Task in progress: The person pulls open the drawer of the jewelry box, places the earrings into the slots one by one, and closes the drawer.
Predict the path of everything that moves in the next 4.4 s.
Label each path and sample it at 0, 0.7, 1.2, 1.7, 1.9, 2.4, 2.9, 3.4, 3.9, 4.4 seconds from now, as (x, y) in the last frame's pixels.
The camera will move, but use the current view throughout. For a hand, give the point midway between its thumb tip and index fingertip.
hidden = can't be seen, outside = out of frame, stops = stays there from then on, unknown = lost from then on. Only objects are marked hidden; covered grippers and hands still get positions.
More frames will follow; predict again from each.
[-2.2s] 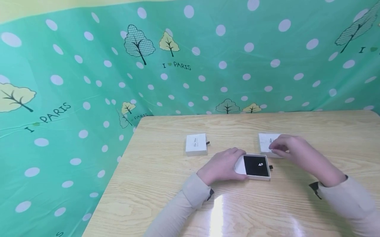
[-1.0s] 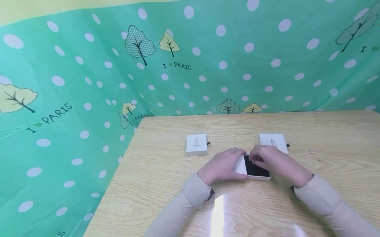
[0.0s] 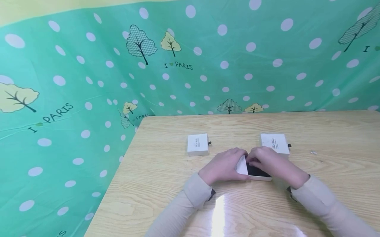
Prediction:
right hand: (247, 164) (250, 167) (250, 167) (250, 166) (251, 167) (250, 164) (265, 158) (269, 158) (270, 165) (268, 169)

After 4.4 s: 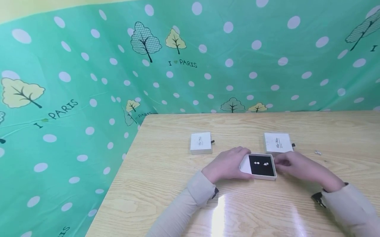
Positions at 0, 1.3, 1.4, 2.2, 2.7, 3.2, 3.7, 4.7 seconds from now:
white jewelry box with drawer: (256, 166) (255, 165) (255, 165) (250, 165) (245, 164) (245, 164) (245, 164) (239, 164)
left hand: (251, 166) (251, 165) (251, 165) (252, 166) (251, 166) (252, 167) (254, 166) (236, 167)
right hand: (272, 169) (274, 171) (273, 171) (264, 170) (251, 170) (251, 170) (249, 160) (244, 165)

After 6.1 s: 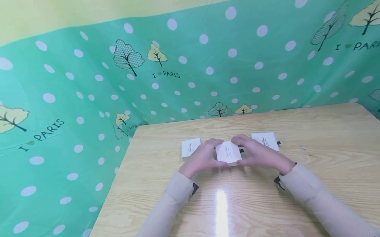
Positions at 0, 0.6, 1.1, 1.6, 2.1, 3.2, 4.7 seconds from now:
white jewelry box with drawer: (228, 153) (228, 149) (227, 146) stops
left hand: (225, 154) (224, 150) (223, 147) (225, 146) (235, 140) (265, 144) (259, 148)
right hand: (234, 153) (232, 148) (231, 147) (233, 145) (243, 141) (268, 144) (265, 149)

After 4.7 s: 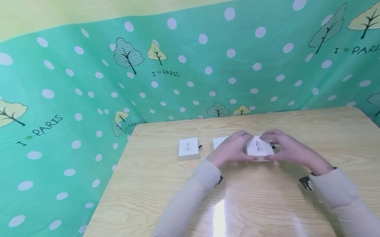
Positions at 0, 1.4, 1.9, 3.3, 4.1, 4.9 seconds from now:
white jewelry box with drawer: (259, 148) (246, 166) (243, 165) (243, 165) (243, 165) (250, 164)
left hand: (255, 148) (241, 167) (238, 166) stops
right hand: (262, 149) (249, 168) (245, 167) (252, 164) (256, 166) (269, 164)

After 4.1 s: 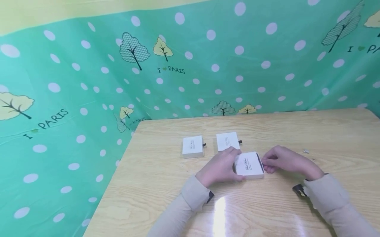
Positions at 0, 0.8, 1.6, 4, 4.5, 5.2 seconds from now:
white jewelry box with drawer: (249, 165) (256, 165) stops
right hand: (262, 166) (276, 165) (280, 166) (305, 150) (305, 148) (304, 146)

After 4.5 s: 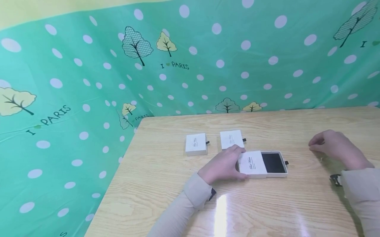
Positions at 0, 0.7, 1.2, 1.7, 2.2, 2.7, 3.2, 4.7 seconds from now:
small silver earring: (311, 148) (310, 148) (306, 142) (303, 140) (292, 146) (275, 155) (270, 158) hidden
right hand: (312, 148) (311, 145) (308, 141) (304, 141) (292, 147) (276, 158) (271, 161) (272, 162)

